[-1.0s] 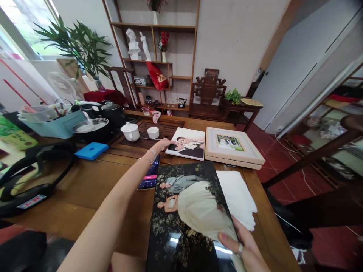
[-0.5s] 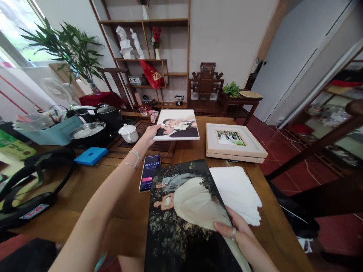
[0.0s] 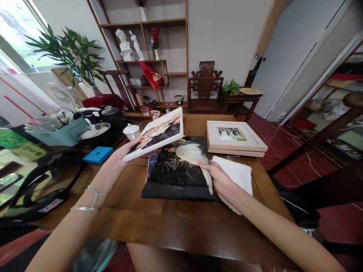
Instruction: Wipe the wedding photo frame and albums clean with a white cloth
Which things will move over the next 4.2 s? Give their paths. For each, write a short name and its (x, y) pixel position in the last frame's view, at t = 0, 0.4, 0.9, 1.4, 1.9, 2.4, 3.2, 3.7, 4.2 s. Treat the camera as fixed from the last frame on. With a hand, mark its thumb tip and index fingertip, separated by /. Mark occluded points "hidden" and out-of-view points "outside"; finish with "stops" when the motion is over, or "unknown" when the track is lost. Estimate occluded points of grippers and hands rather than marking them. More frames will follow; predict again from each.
dark wedding photo album: (179, 169) (179, 160) (180, 162) (180, 162) (183, 156) (187, 155) stops
white wedding photo album: (158, 134) (170, 142) (178, 144) (180, 143) (184, 139) (187, 136) (190, 137) stops
white cloth: (235, 178) (235, 178) (235, 178) (235, 178) (235, 178) (235, 178) (233, 193) stops
left hand: (141, 138)/(145, 138) (158, 144)/(161, 147) (169, 142)/(167, 145) (171, 142)/(171, 144) unknown
right hand: (197, 162)/(197, 158) (194, 150)/(195, 149) (197, 148)/(196, 149) (199, 147)/(195, 147) (197, 157)/(194, 155) (192, 171)/(190, 165) (241, 218)/(224, 194) (254, 135)/(256, 137) (251, 139)/(256, 139)

